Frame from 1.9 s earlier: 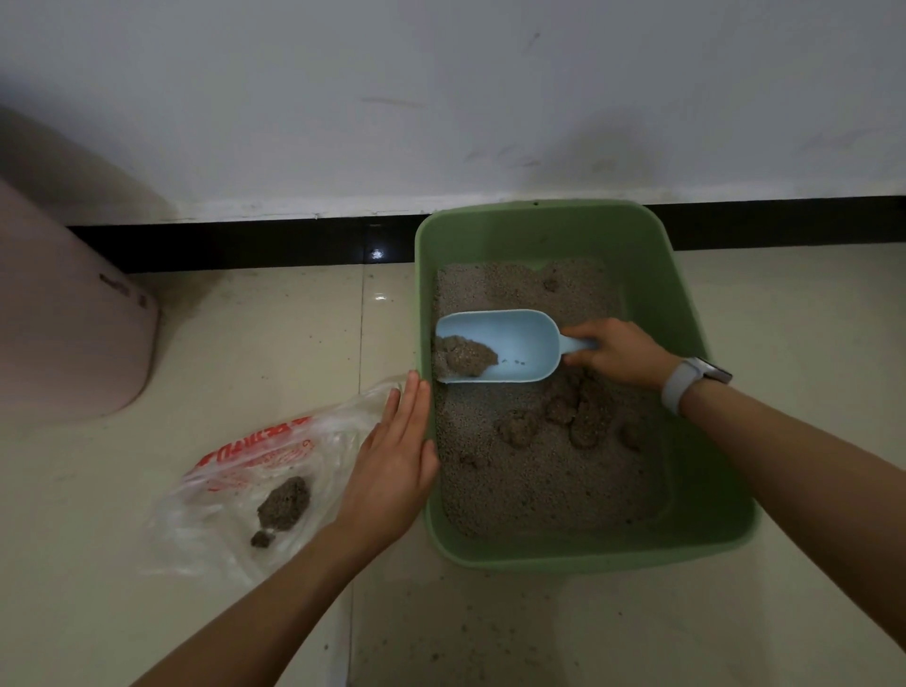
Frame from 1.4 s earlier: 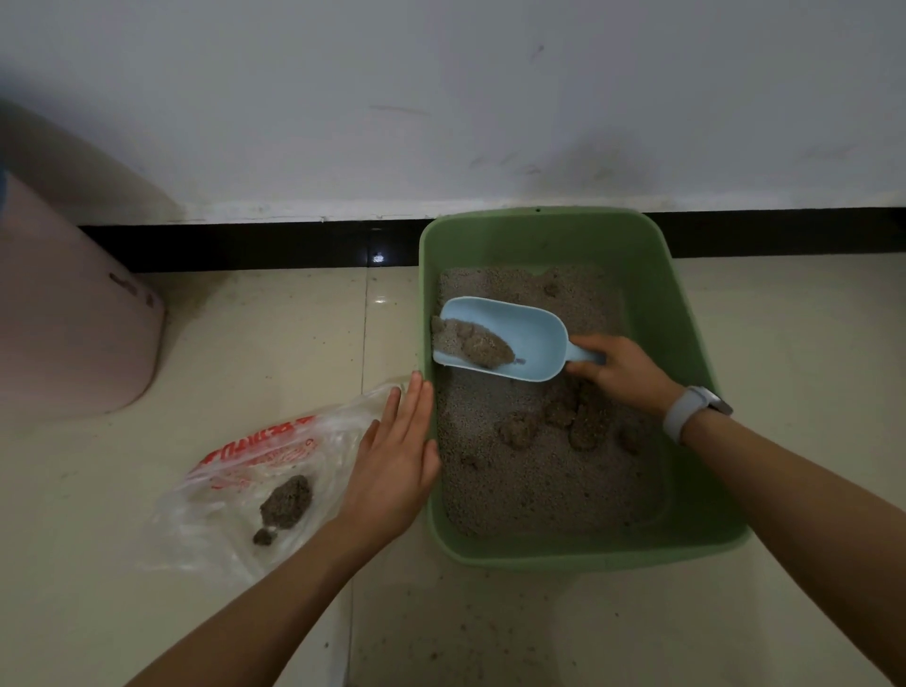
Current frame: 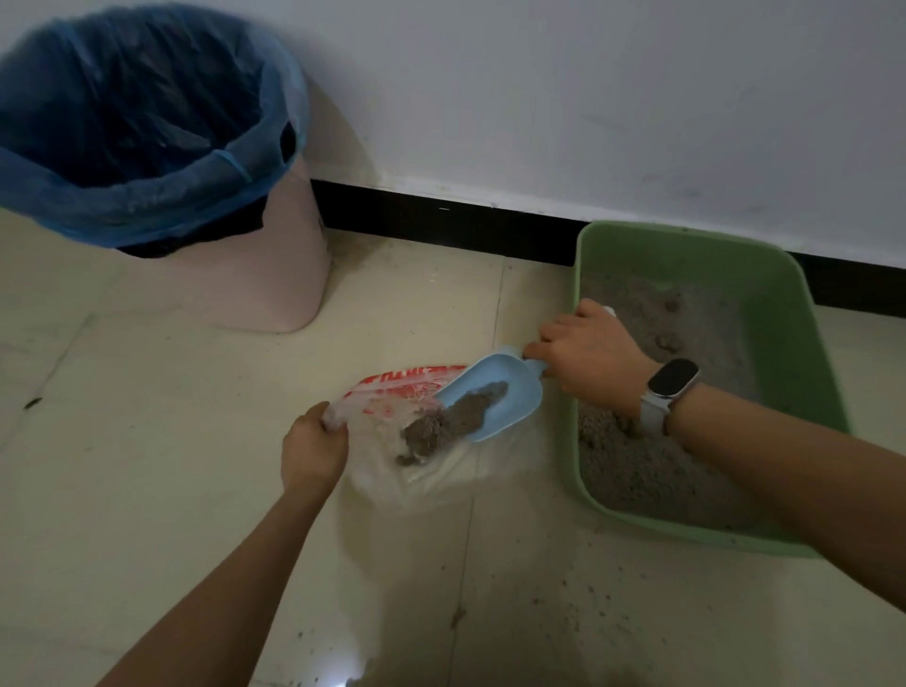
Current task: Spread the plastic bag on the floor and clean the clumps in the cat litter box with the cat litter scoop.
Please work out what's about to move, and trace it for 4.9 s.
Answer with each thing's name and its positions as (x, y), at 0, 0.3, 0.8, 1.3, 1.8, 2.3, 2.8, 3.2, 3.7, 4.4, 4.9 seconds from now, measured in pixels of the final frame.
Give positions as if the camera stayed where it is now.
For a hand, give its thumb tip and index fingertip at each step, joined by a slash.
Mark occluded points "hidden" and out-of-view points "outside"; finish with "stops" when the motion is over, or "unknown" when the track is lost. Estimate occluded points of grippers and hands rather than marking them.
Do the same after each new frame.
light blue litter scoop: (488, 395) (500, 375) (707, 279) (762, 340) (750, 332) (713, 337) (674, 314) (659, 300) (671, 307) (633, 303) (631, 298)
clear plastic bag with red print: (418, 436) (420, 433) (384, 427) stops
left hand: (334, 420)/(338, 427) (348, 422)/(317, 393) (504, 375)/(482, 335) (603, 364)/(573, 313) (595, 362)/(572, 316) (595, 361)/(573, 315) (593, 362)/(572, 315) (591, 363)/(570, 318) (593, 361)/(571, 315) (590, 366)/(571, 320) (593, 362)/(568, 322)
right hand: (548, 369)/(532, 356) (562, 358)/(559, 357) (753, 333)/(767, 320) (819, 366)/(813, 355) (833, 375)/(824, 354) (783, 397)/(773, 365) (716, 343)/(711, 327) (695, 342)/(695, 322) (696, 338)/(699, 346) (651, 338)/(654, 347) (647, 350)/(649, 341)

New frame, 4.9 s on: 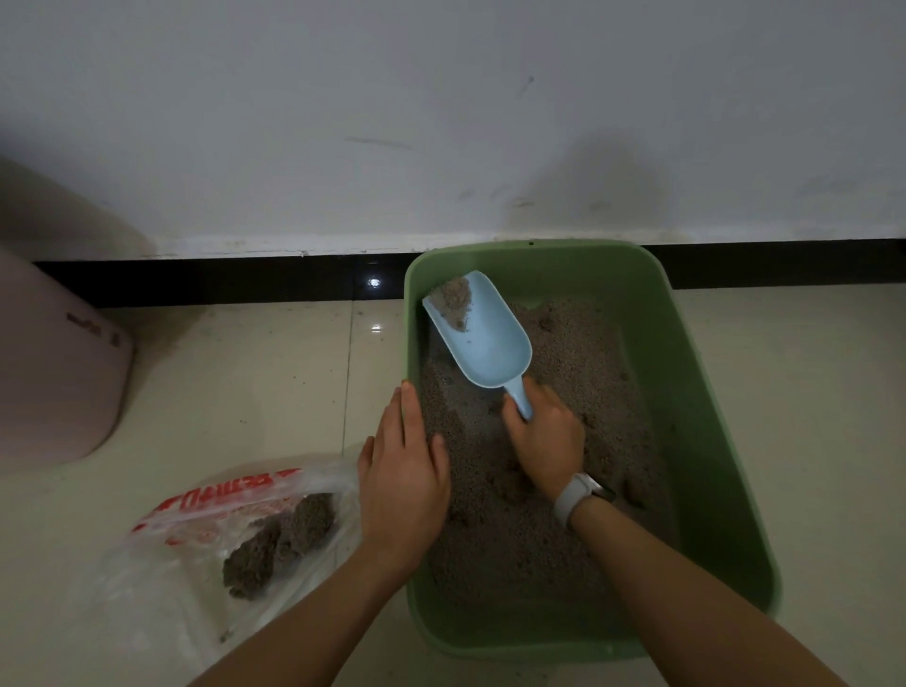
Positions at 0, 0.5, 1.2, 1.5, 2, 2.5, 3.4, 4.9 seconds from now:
light blue litter scoop: (483, 334) (535, 343) (571, 348) (559, 341) (542, 342) (517, 383) (502, 349) (194, 586)
clear plastic bag with red print: (229, 552) (229, 552) (229, 552) (229, 552) (229, 552) (229, 552) (229, 552) (255, 552)
left hand: (435, 435)/(402, 388) (431, 434)/(399, 386) (435, 436)/(401, 385) (435, 433)/(402, 383) (433, 433)/(402, 384) (438, 432)/(402, 384) (434, 430)/(403, 385) (73, 582)/(106, 561)
right hand: (509, 395)/(514, 379) (559, 404)/(560, 403) (585, 376)/(600, 383) (571, 384)/(577, 398) (559, 414)/(561, 409) (566, 417)/(562, 407) (536, 413)/(541, 392) (257, 524)/(274, 517)

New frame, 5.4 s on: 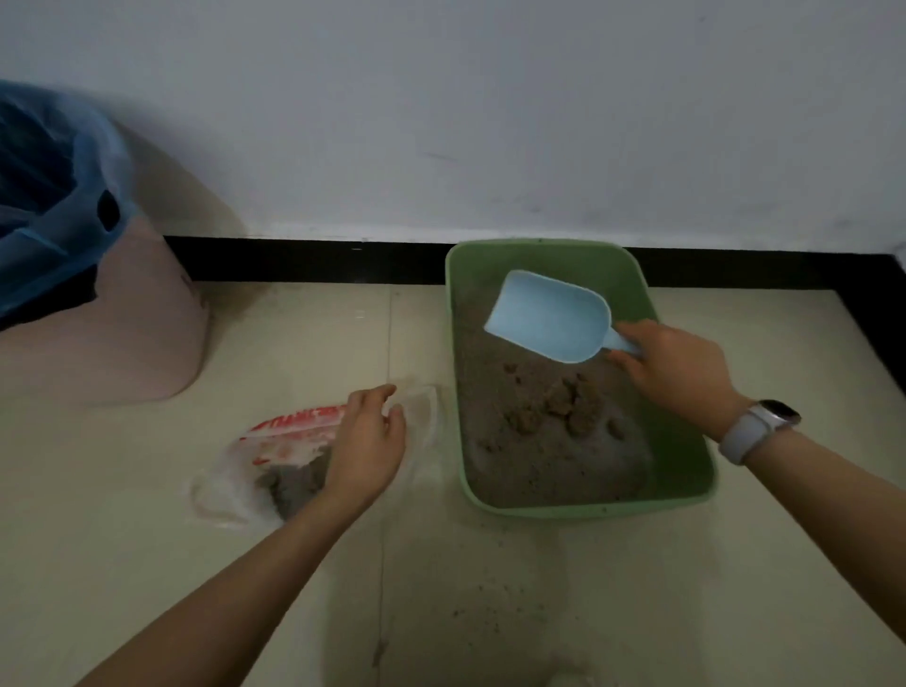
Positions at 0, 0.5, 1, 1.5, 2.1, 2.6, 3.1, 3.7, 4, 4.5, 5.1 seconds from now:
light blue litter scoop: (553, 319) (644, 360) (649, 390) (620, 422) (631, 402) (613, 430) (556, 451) (545, 443) (533, 425) (585, 358) (544, 395)
left hand: (394, 403)/(390, 381) (490, 403)/(450, 360) (481, 410)/(452, 369) (480, 405)/(454, 367) (480, 403)/(454, 366) (482, 400)/(454, 367) (482, 395)/(452, 364) stops
right hand: (604, 344)/(603, 318) (683, 343)/(676, 333) (704, 371)/(675, 357) (668, 411)/(657, 407) (728, 420)/(702, 395) (669, 409)/(649, 401) (602, 431)/(583, 418) (594, 437)/(577, 420) (582, 430)/(570, 409) (635, 356)/(623, 343) (590, 384)/(575, 372)

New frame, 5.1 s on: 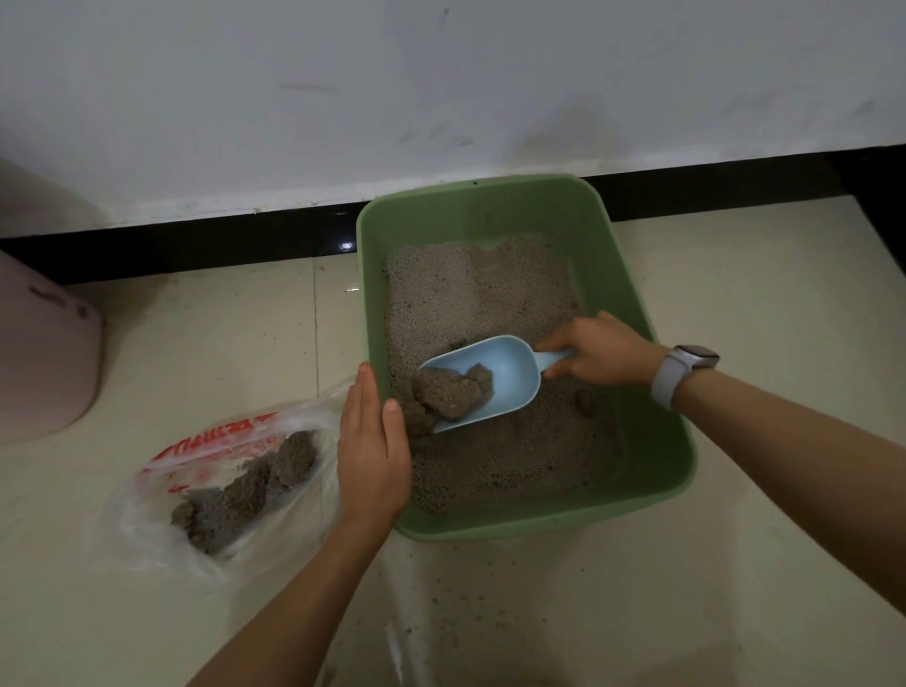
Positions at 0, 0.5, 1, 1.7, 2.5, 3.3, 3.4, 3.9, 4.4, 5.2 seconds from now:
light blue litter scoop: (486, 380) (473, 418) (499, 380) (461, 375) (461, 346) (271, 453) (261, 460) (193, 491) (206, 444) (467, 293)
clear plastic bag with red print: (231, 486) (231, 486) (231, 486) (231, 486) (231, 486) (237, 501) (238, 503) (235, 492) (246, 468) (199, 484)
left hand: (388, 402)/(364, 362) (386, 403)/(365, 363) (306, 358)/(293, 326) (380, 411)/(369, 368) (269, 377)/(254, 342) (154, 497)/(122, 511) (154, 496)/(145, 513) (104, 512)/(104, 507) (79, 494)/(89, 488) (266, 419)/(233, 369)
right hand: (538, 362)/(522, 347) (530, 410)/(515, 388) (562, 409)/(559, 379) (515, 377)/(505, 358) (527, 373)/(525, 342) (321, 424)/(314, 406) (310, 426)/(303, 408) (231, 433)/(241, 426) (240, 406)/(250, 386) (533, 296)/(530, 269)

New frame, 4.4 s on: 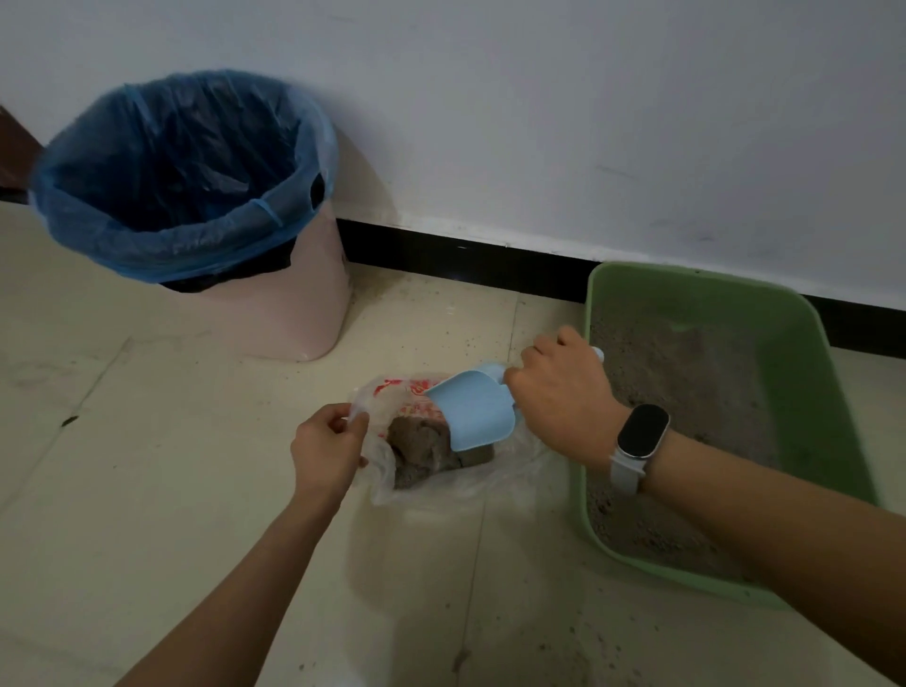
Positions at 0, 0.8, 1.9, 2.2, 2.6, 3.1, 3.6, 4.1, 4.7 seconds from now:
light blue litter scoop: (474, 407) (714, 359) (684, 420) (696, 405) (686, 395) (706, 466) (662, 498) (695, 440) (654, 484)
left hand: (359, 411)/(360, 410) (531, 403)/(513, 357) (609, 420)/(582, 372) (611, 420)/(583, 372) (607, 417)/(582, 372) stops
right hand: (515, 386)/(518, 374) (792, 379)/(784, 356) (735, 443)/(726, 428) (752, 451)/(747, 427) (740, 448)/(741, 423) (779, 454)/(756, 430) (730, 480)/(701, 453) (772, 465)/(752, 438) (725, 481)/(700, 452)

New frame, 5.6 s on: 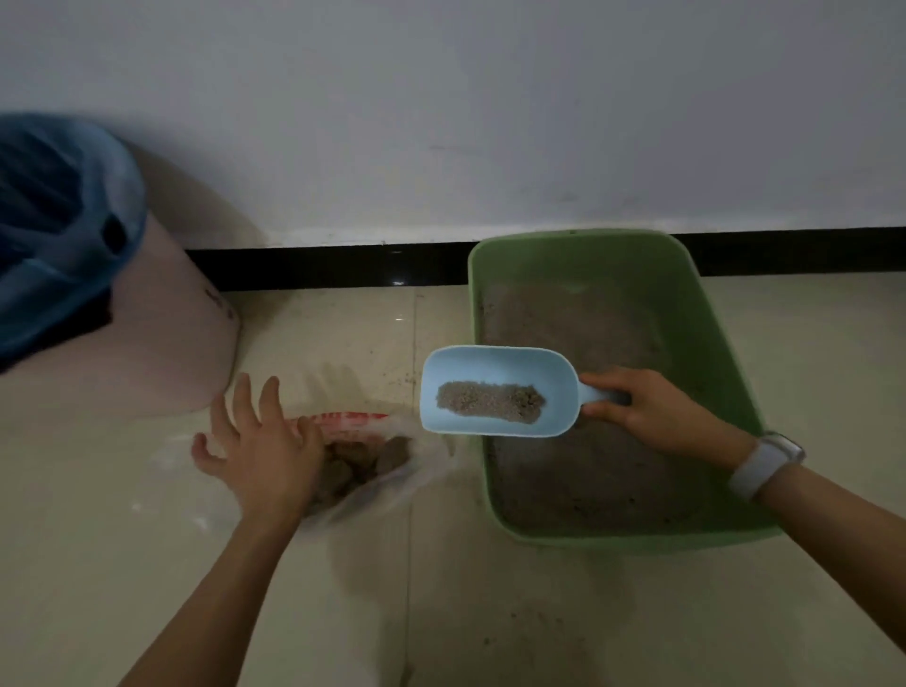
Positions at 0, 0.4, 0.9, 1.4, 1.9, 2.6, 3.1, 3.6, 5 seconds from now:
light blue litter scoop: (507, 391) (345, 435) (313, 434) (694, 390) (699, 431) (643, 402) (613, 385) (619, 387) (552, 396)
clear plastic bag with red print: (340, 467) (306, 481) (309, 475) (304, 467) stops
left hand: (303, 420)/(277, 386) (216, 421)/(210, 426) (189, 414)/(186, 402) (524, 428)/(480, 370) (521, 443)/(490, 393) (526, 440)/(489, 393) (520, 436)/(489, 395) (521, 435)/(491, 394) (512, 427)/(471, 385)
right hand: (577, 407)/(562, 375) (389, 403)/(380, 387) (381, 406)/(381, 404) (766, 389)/(746, 360) (760, 410)/(758, 407) (695, 415)/(696, 416) (671, 401)/(664, 376) (681, 392)/(668, 367) (611, 401)/(596, 380)

